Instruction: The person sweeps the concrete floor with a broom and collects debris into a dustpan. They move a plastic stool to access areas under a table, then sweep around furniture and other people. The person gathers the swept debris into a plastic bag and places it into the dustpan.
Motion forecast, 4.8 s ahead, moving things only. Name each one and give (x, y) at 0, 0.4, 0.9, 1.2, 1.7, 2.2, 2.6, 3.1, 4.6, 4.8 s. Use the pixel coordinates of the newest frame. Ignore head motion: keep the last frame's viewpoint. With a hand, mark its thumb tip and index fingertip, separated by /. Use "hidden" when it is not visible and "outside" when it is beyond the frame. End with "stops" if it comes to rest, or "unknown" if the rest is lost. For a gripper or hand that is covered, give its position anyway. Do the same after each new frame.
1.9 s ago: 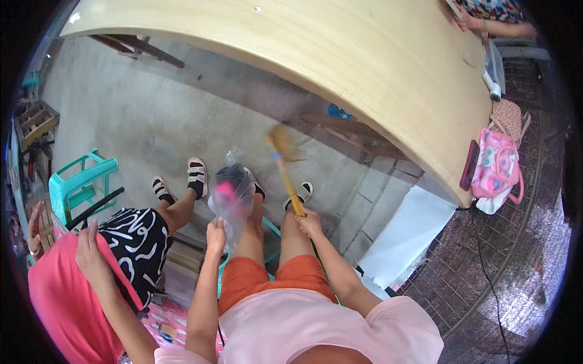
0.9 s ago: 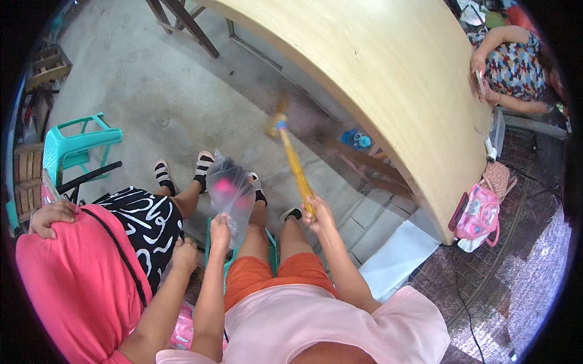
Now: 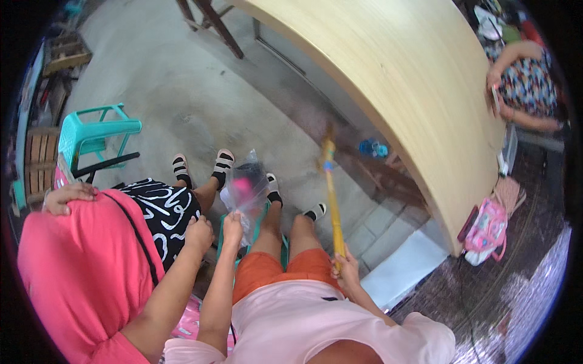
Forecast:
yellow-handled broom: (332, 191) (320, 196) (344, 185) (285, 159) (331, 143) (254, 60) (225, 102) (241, 83) (329, 121) (318, 125)
clear plastic bag of trash: (244, 188) (253, 185) (252, 181) (252, 183) (241, 184) (234, 172) (235, 180) (251, 172) (236, 193) (226, 183)
left hand: (236, 212)/(242, 217) (231, 203)/(238, 206) (231, 201)/(238, 205) (234, 201)/(240, 207) (235, 205)/(242, 210) (239, 207)/(246, 207) (242, 210)/(250, 209) (256, 203)/(263, 199) (227, 237)/(231, 244) (204, 234)/(208, 232)
right hand: (338, 255)/(342, 243) (307, 220)/(308, 219) (340, 225)/(342, 215) (303, 198)/(305, 187) (331, 156)/(331, 158) (266, 78)/(267, 80) (277, 126)/(271, 113) (291, 98)/(283, 86) (362, 167)/(359, 155) (320, 154)/(319, 152)

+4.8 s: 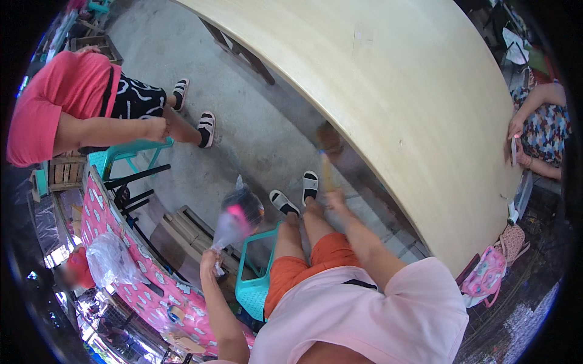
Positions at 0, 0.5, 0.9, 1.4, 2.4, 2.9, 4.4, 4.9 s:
yellow-handled broom: (326, 167) (309, 185) (342, 204) (330, 174) (252, 201) (304, 244) (323, 275) (290, 242)
clear plastic bag of trash: (239, 214) (218, 200) (212, 195) (220, 191) (211, 200) (225, 190) (376, 270) (379, 270)
left hand: (216, 253)/(219, 252) (199, 229)/(202, 231) (188, 213)/(190, 217) (191, 209)/(192, 213) (185, 207)/(184, 211) (198, 195)/(199, 196) (370, 263)/(368, 265) (382, 261)/(379, 263)
right hand: (325, 195)/(325, 192) (331, 241)/(332, 227) (330, 225)/(331, 224) (322, 193)/(324, 191) (260, 232)/(265, 225) (284, 280)/(293, 273) (310, 279)/(303, 277) (275, 242)/(271, 236)

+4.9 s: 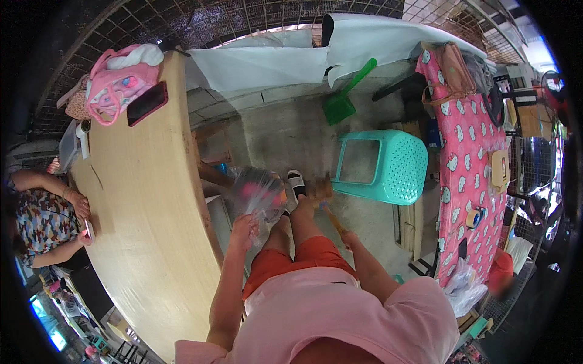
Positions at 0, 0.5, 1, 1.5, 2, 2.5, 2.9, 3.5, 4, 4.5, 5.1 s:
yellow-handled broom: (332, 217) (305, 195) (271, 167) (291, 167) (348, 260) (298, 171) (277, 139) (343, 189) (333, 175) (322, 163) (333, 161)
clear plastic bag of trash: (259, 195) (254, 193) (262, 193) (243, 198) (248, 198) (255, 205) (265, 210) (263, 177) (261, 142) (253, 124) (249, 123)
left hand: (250, 215)/(255, 214) (259, 213)/(263, 209) (262, 206)/(267, 209) (244, 222)/(248, 218) (237, 223)/(240, 222) (246, 233)/(247, 234) (252, 236)/(255, 238) (249, 182)/(252, 183) (243, 132)/(244, 130) (237, 116)/(238, 117) (241, 115)/(234, 104)
right hand: (341, 233)/(341, 236) (357, 261)/(366, 256) (307, 189)/(311, 182) (307, 187)/(310, 186) (352, 272)/(357, 272) (329, 206)/(326, 196) (295, 159)/(296, 156) (358, 212)/(354, 208) (351, 214)/(351, 207) (336, 211)/(340, 200) (328, 188)/(329, 185)

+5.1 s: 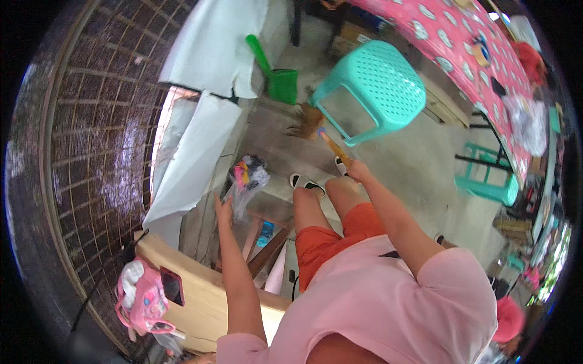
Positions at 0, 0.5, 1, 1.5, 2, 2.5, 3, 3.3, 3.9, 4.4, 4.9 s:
yellow-handled broom: (332, 144) (420, 202) (443, 172) (454, 133) (442, 139) (428, 166) (396, 159) (345, 140) (443, 168) (419, 110) (336, 43)
teal plastic stool: (372, 91) (372, 91) (372, 91) (381, 93) (355, 147) (325, 190) (295, 199) (295, 197) (286, 198) stops
left hand: (231, 197)/(217, 194) (243, 190)/(237, 184) (357, 107)/(350, 112) (362, 110)/(368, 115) (323, 166)/(334, 169) (291, 190)/(290, 197) (310, 205)/(283, 199) (343, 202)/(314, 197) (332, 211)/(307, 199) (326, 145)/(308, 137) (269, 59)/(250, 50)
right hand: (351, 169)/(349, 165) (414, 217)/(415, 218) (451, 195)/(449, 197) (471, 157)/(468, 160) (461, 156)/(461, 161) (452, 193)/(451, 195) (426, 203)/(424, 195) (379, 166)/(376, 156) (450, 180)/(450, 184) (444, 165)/(443, 150) (369, 71)/(364, 67)

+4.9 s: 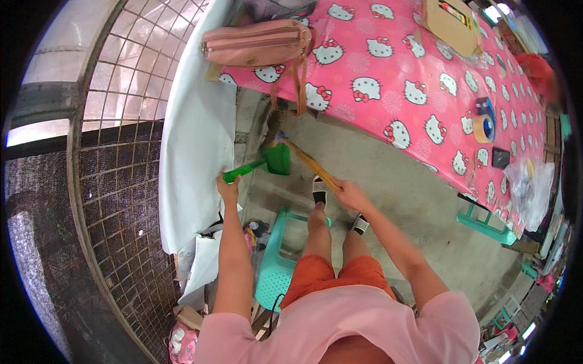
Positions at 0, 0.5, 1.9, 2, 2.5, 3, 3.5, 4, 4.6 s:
yellow-handled broom: (302, 156) (291, 154) (433, 215) (426, 219) (412, 200) (433, 211) (474, 235) (459, 276) (441, 274)
green long-handled dustpan: (273, 160) (276, 174) (292, 153) (291, 146) (287, 137) stops
left hand: (242, 175)/(224, 165) (254, 221)/(244, 213) (270, 165)/(261, 158) (265, 155)/(257, 148) (249, 140)/(245, 124) (321, 134)/(318, 108) (448, 193)/(437, 183) (462, 175)/(455, 171) (459, 171)/(448, 164)
right hand: (335, 189)/(332, 178) (320, 181)/(317, 170) (413, 235)/(414, 235) (407, 251)/(409, 250) (406, 226)/(405, 225) (417, 243)/(418, 239) (456, 255)/(457, 251) (445, 280)/(443, 280) (429, 284)/(429, 283)

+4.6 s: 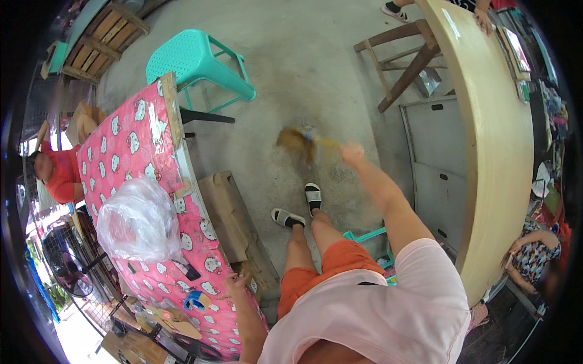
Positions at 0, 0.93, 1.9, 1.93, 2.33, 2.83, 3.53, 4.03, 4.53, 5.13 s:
yellow-handled broom: (321, 142) (346, 231) (382, 194) (378, 181) (413, 225) (410, 141) (380, 96) (379, 224) (316, 316) (351, 300)
teal plastic stool: (372, 246) (372, 246) (372, 246) (372, 246) (372, 246) (372, 246) (372, 246) (372, 246) (372, 246) (400, 288)
left hand: (231, 274)/(235, 272) (242, 194)/(241, 184) (280, 186)/(280, 179) (280, 186)/(279, 179) (306, 179)/(302, 171) (301, 183)/(295, 175) (287, 146)/(285, 139) (338, 108)/(341, 97) (382, 255)/(388, 254) (436, 307)/(447, 309)
right hand: (344, 158)/(342, 155) (339, 234)/(338, 235) (366, 212)/(366, 213) (364, 208)/(364, 207) (402, 240)/(400, 240) (404, 167)/(404, 161) (371, 125)/(372, 124) (348, 263)/(358, 251) (312, 308)/(309, 308) (349, 309)/(348, 309)

